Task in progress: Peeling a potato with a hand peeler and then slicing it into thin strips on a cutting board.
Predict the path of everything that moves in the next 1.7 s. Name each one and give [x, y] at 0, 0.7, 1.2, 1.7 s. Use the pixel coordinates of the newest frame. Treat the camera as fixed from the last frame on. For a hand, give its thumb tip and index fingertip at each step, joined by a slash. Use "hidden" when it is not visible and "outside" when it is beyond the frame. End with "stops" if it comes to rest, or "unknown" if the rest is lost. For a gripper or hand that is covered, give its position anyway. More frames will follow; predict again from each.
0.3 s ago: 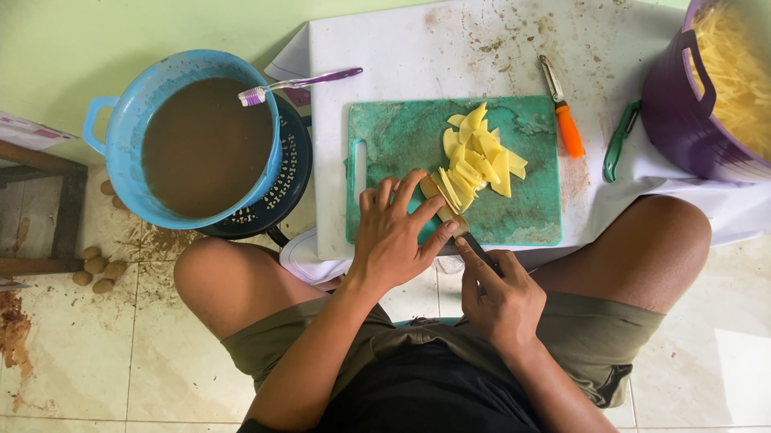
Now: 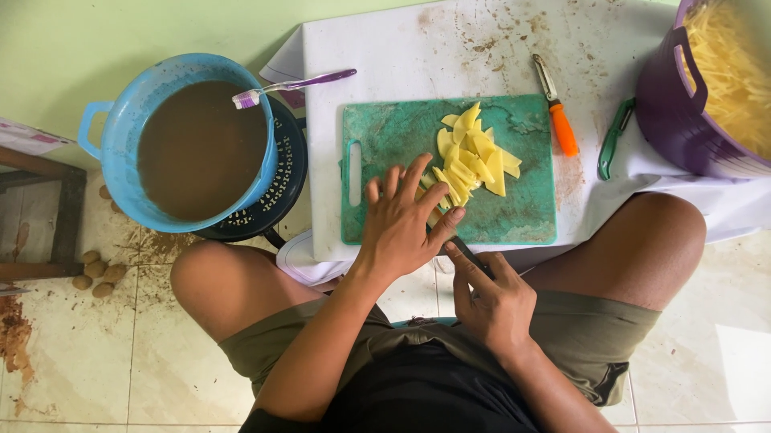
single potato slice: hidden hidden [423, 158] [411, 199]
left hand: [461, 211]/[441, 194] [497, 178]/[504, 156] [418, 172]/[426, 172] [400, 216]/[411, 210]
right hand: [467, 265]/[447, 248] [464, 266]/[449, 249] [463, 269]/[455, 240] [465, 265]/[465, 236]

